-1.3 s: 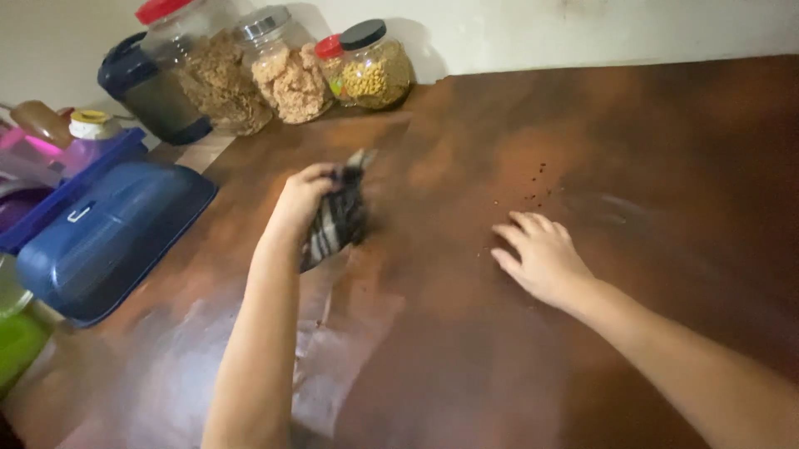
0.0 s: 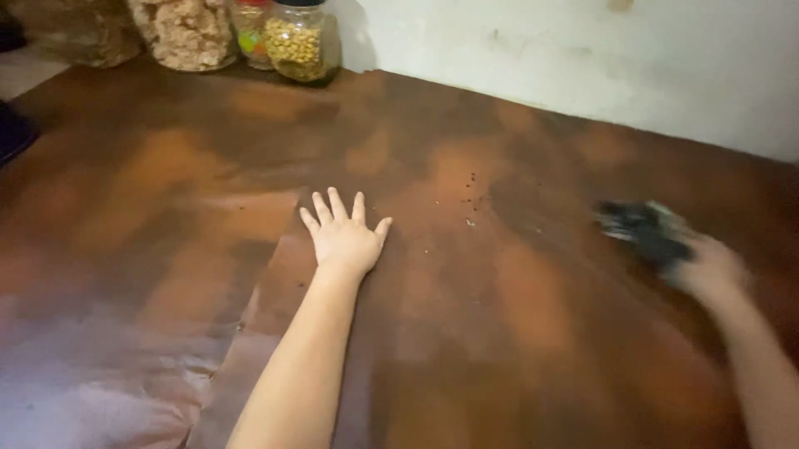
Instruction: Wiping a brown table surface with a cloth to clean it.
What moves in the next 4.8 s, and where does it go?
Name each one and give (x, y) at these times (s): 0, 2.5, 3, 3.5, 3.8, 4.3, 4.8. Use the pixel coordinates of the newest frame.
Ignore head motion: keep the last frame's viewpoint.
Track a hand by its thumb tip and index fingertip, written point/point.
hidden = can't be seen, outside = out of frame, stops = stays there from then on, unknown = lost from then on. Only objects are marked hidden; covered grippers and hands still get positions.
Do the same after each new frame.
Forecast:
dark striped cloth: (647, 233) hidden (431, 222) (659, 186) (423, 246) (480, 259) (483, 209)
left hand: (387, 220)/(357, 197) (372, 209)/(341, 188) (371, 207)/(341, 186) (374, 205)/(343, 185) (370, 209)/(345, 190) (512, 276)/(481, 228) (483, 221)/(483, 195)
right hand: (654, 273)/(651, 233) (618, 203)/(633, 199) (479, 249)/(455, 234) (619, 196)/(631, 190) (444, 263)/(423, 239) (524, 187)/(525, 178) (527, 188)/(525, 181)

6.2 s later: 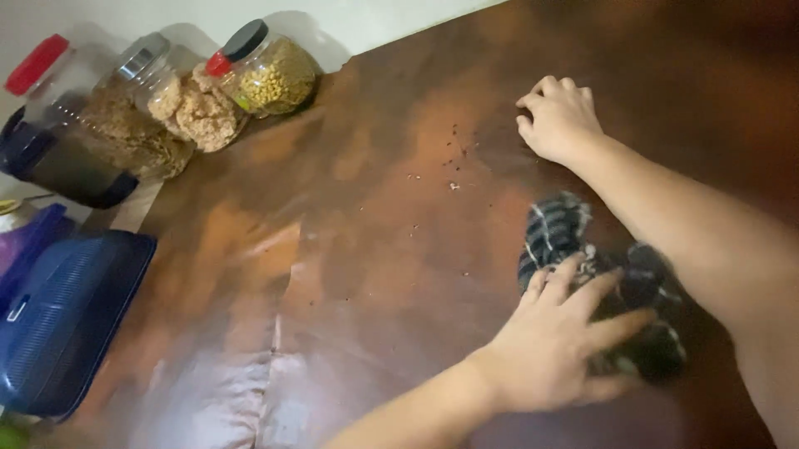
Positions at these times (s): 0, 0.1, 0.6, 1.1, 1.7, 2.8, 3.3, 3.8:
dark striped cloth: (602, 293) (568, 275) (379, 222) (443, 248) (601, 305) (490, 326) (484, 317) (372, 349)
left hand: (611, 372)/(635, 302) (566, 344)/(582, 287) (416, 246)/(403, 221) (451, 298)/(452, 259) (631, 399)/(643, 330) (508, 388)/(512, 339) (527, 383)/(525, 337) (405, 401)/(387, 352)
right hand: (519, 115)/(519, 107) (520, 115)/(519, 108) (519, 116)/(517, 109) (521, 117)/(519, 109) (521, 117)/(520, 109) (528, 114)/(527, 104) (529, 112)/(528, 103) (535, 115)/(532, 105)

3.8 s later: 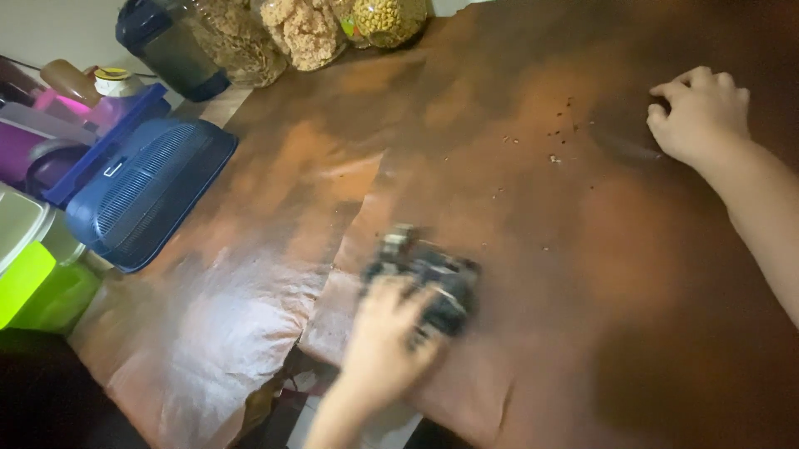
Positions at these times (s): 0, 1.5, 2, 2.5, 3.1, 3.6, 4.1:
dark striped cloth: (424, 282) (295, 191) (157, 290) (262, 196) (140, 304) (310, 175) (194, 262)
left hand: (443, 337)/(438, 288) (333, 185)/(333, 186) (183, 276)/(170, 280) (297, 179)/(295, 179) (166, 280)/(153, 290) (348, 172)/(339, 168) (221, 260)/(212, 263)

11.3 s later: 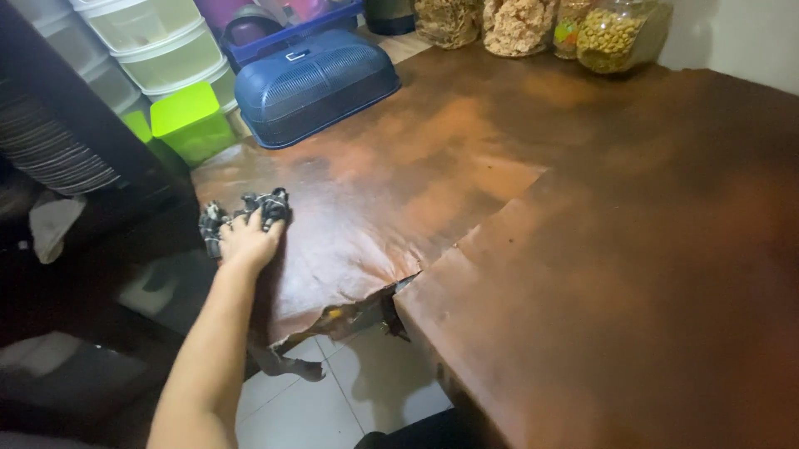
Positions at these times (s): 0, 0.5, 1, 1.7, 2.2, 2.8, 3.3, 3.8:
dark striped cloth: (245, 217) (428, 211) (251, 250) (581, 294) outside (709, 345) outside hidden
left hand: (282, 222)/(260, 211) (460, 241)/(455, 211) (283, 274)/(263, 252) (554, 259)/(554, 237) (628, 229)/(626, 214) (617, 238)/(606, 210) (613, 238)/(602, 211) (615, 243)/(595, 212)

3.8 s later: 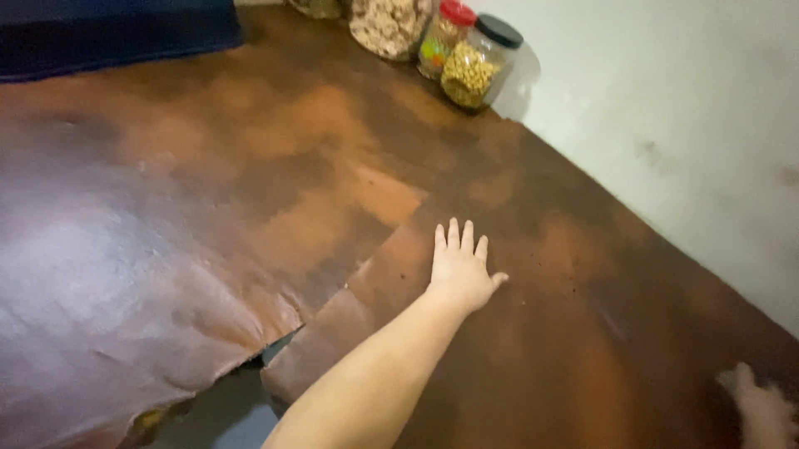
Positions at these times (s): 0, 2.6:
left hand: (506, 276)/(482, 241) (491, 269)/(466, 230)
right hand: (728, 366)/(771, 384) outside

